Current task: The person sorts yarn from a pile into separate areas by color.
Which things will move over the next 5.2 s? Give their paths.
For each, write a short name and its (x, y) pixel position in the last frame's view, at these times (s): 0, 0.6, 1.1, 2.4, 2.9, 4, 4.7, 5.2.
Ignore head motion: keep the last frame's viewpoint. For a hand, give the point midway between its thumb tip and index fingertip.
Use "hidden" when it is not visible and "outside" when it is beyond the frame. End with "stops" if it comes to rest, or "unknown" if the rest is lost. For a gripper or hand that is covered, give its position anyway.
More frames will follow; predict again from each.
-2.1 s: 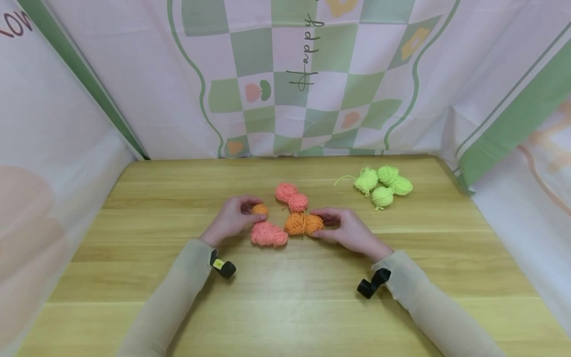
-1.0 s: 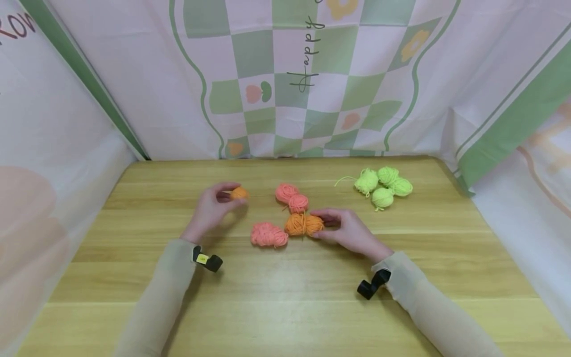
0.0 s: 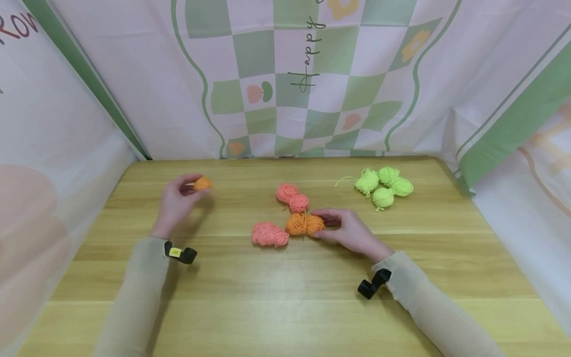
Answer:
small orange yarn ball: (203, 183) (180, 184) (170, 192) stops
large orange yarn skein: (305, 225) (305, 225) (305, 225) (304, 225) (304, 215) (283, 194) (259, 166) (246, 142)
left hand: (217, 183) (195, 182) (185, 189) (179, 191) stops
right hand: (324, 224) (324, 224) (324, 224) (324, 223) (323, 214) (302, 191) (281, 164) (267, 140)

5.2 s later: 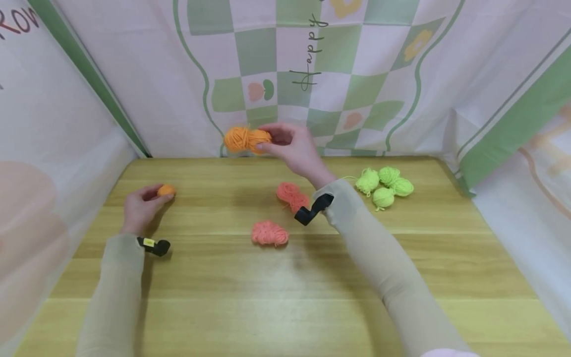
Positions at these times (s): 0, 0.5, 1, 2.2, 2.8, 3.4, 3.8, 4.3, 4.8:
large orange yarn skein: (247, 140) (228, 143) (212, 153) (199, 201) (185, 202) stops
left hand: (180, 190) (179, 190) (180, 190) (180, 190) (179, 190) (178, 188) (175, 185) (171, 179) (179, 173)
right hand: (268, 138) (249, 139) (231, 150) (216, 197) (211, 198) (206, 197) (207, 196) (209, 180) (222, 172)

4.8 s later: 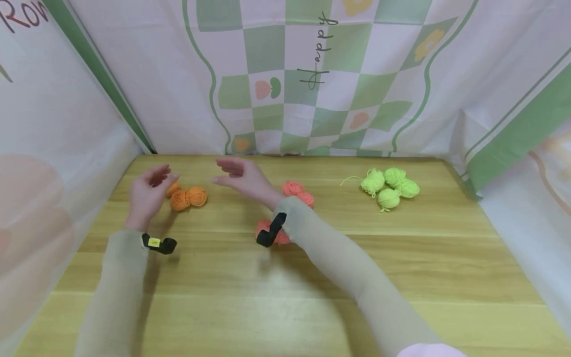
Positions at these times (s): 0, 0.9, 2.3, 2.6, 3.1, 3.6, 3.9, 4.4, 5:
left hand: (185, 169) (232, 183) (288, 228) (287, 228) (288, 230) stops
right hand: (227, 169) (271, 180) (319, 196) (313, 198) (310, 199) (311, 201) (311, 201) (312, 198) (307, 188)

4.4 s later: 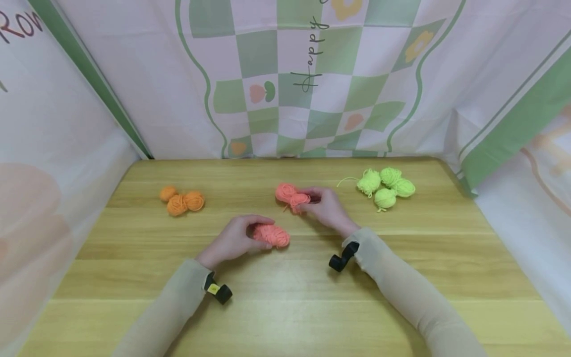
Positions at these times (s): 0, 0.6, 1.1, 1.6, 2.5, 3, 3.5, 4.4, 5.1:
two-lobed coral yarn skein: (292, 197) (288, 188) (284, 176) (283, 173) (270, 171) (263, 171) stops
oblong pink yarn skein: (270, 236) (270, 236) (270, 236) (271, 236) (271, 237) (271, 236) (270, 236) (267, 227) (256, 200)
left hand: (285, 235) (285, 235) (285, 235) (285, 236) (285, 236) (284, 235) (284, 236) (278, 225) (267, 199)
right hand: (309, 200) (304, 190) (299, 178) (298, 174) (284, 171) (278, 172) stops

